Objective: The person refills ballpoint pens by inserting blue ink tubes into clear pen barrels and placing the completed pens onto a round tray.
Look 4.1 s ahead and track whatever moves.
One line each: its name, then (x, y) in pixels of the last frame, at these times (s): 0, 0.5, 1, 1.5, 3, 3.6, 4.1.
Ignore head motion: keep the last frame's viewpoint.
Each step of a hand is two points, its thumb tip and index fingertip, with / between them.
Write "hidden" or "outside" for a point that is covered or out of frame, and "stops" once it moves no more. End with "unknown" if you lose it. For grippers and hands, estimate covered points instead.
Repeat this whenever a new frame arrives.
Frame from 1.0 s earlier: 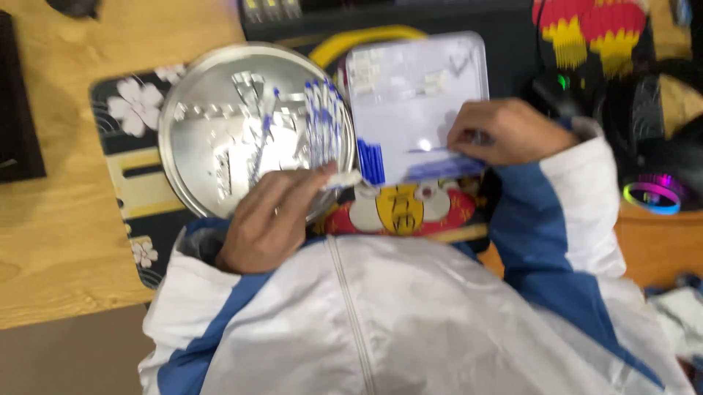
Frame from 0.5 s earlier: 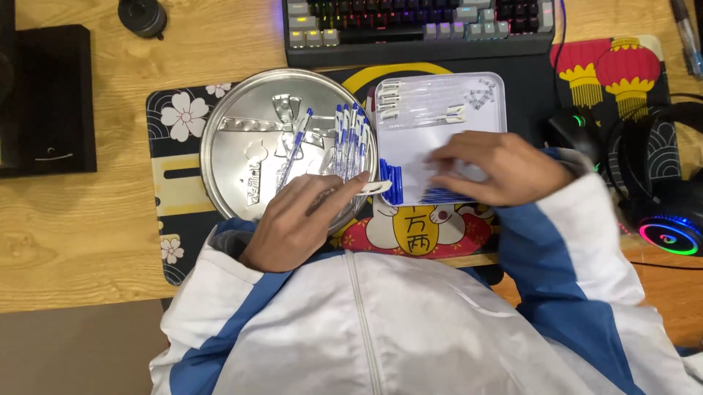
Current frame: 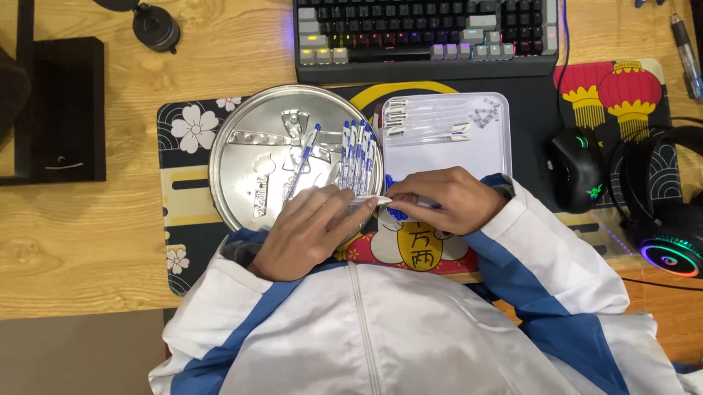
clear pen barrel with white clip: (371, 201) (372, 208) (373, 208) (382, 211) (386, 212) (384, 213) (389, 216)
left hand: (350, 215)/(377, 205) (357, 225)/(375, 215) (350, 219)/(374, 214) (354, 218)/(378, 209) (358, 218)/(380, 207) (356, 219)/(380, 208) (362, 223)/(389, 214)
right hand: (397, 208)/(387, 196) (396, 218)/(385, 205) (431, 172)/(428, 160) (493, 106)/(500, 88) (481, 135)/(484, 119) (486, 124)/(493, 110) (404, 219)/(393, 201)

